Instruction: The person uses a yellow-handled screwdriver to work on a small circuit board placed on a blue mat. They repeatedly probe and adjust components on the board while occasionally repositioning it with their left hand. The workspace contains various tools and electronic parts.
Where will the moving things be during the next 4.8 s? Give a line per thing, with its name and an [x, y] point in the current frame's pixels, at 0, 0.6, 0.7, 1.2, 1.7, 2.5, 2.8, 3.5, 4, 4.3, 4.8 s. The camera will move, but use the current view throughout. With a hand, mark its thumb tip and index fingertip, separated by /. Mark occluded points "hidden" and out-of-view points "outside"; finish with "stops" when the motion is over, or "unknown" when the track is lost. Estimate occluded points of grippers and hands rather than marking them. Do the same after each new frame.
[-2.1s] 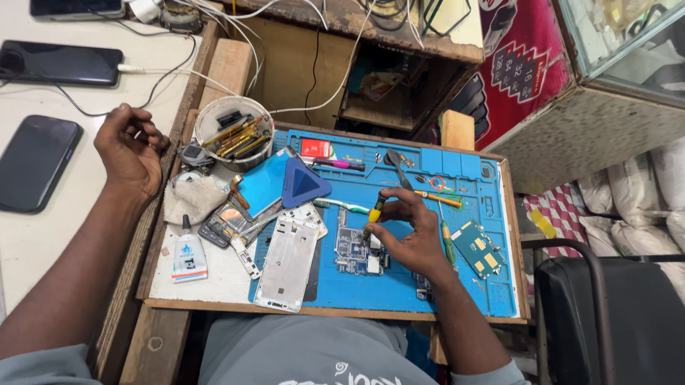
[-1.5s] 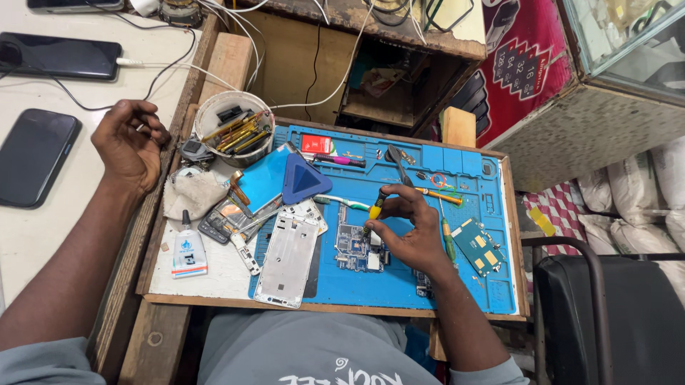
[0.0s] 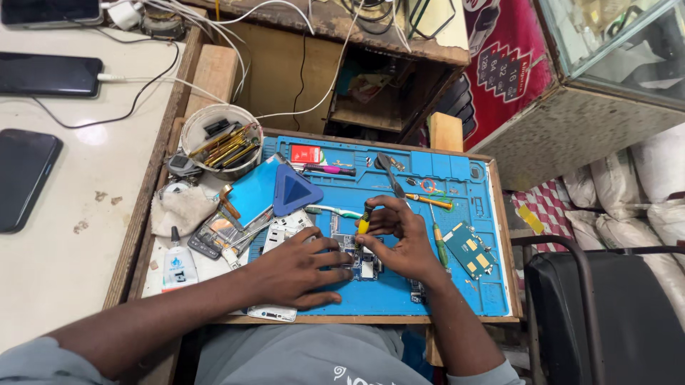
right hand: [361, 243]/[371, 205] [363, 237]/[375, 201] [360, 241]/[370, 203] [364, 236]/[377, 198] [361, 237]/[372, 199] [367, 228]/[383, 195] [368, 232]/[381, 198] [357, 246]/[370, 196] [359, 238]/[377, 192] stops

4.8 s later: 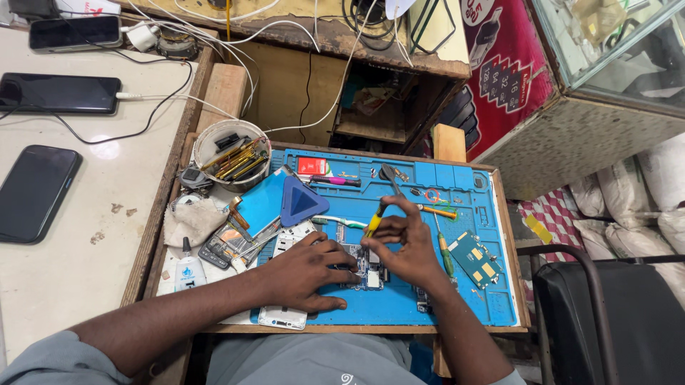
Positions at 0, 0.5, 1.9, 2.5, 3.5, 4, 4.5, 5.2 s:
right hand: [366, 241]/[386, 197] [366, 243]/[384, 200] [366, 245]/[382, 205] [370, 241]/[386, 200] [378, 231]/[401, 196] [371, 238]/[392, 202] [378, 231]/[401, 196] [378, 230]/[401, 196]

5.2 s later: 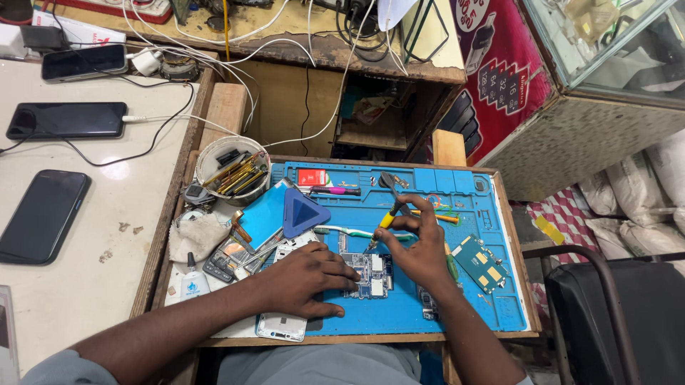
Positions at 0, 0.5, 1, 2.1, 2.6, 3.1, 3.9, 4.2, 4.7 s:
yellow-handled screwdriver: [385, 221] [374, 230] [382, 221] [382, 222] [375, 228] [386, 221] [376, 226] [375, 227] [385, 222]

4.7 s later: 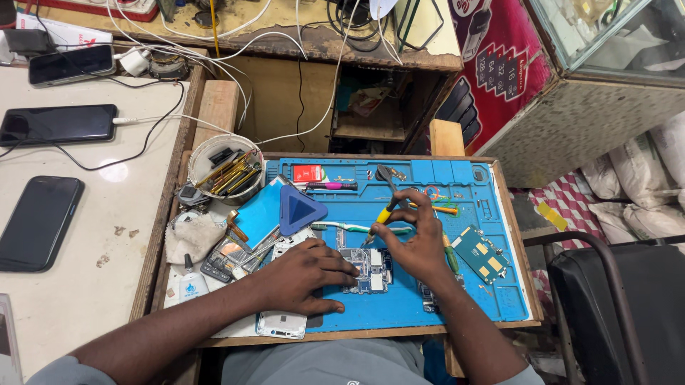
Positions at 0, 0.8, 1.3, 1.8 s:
yellow-handled screwdriver: [382, 217] [381, 219] [395, 212] [386, 215]
right hand: [374, 230]/[395, 196] [376, 229]/[395, 192] [386, 221]/[404, 185] [384, 228]/[389, 187]

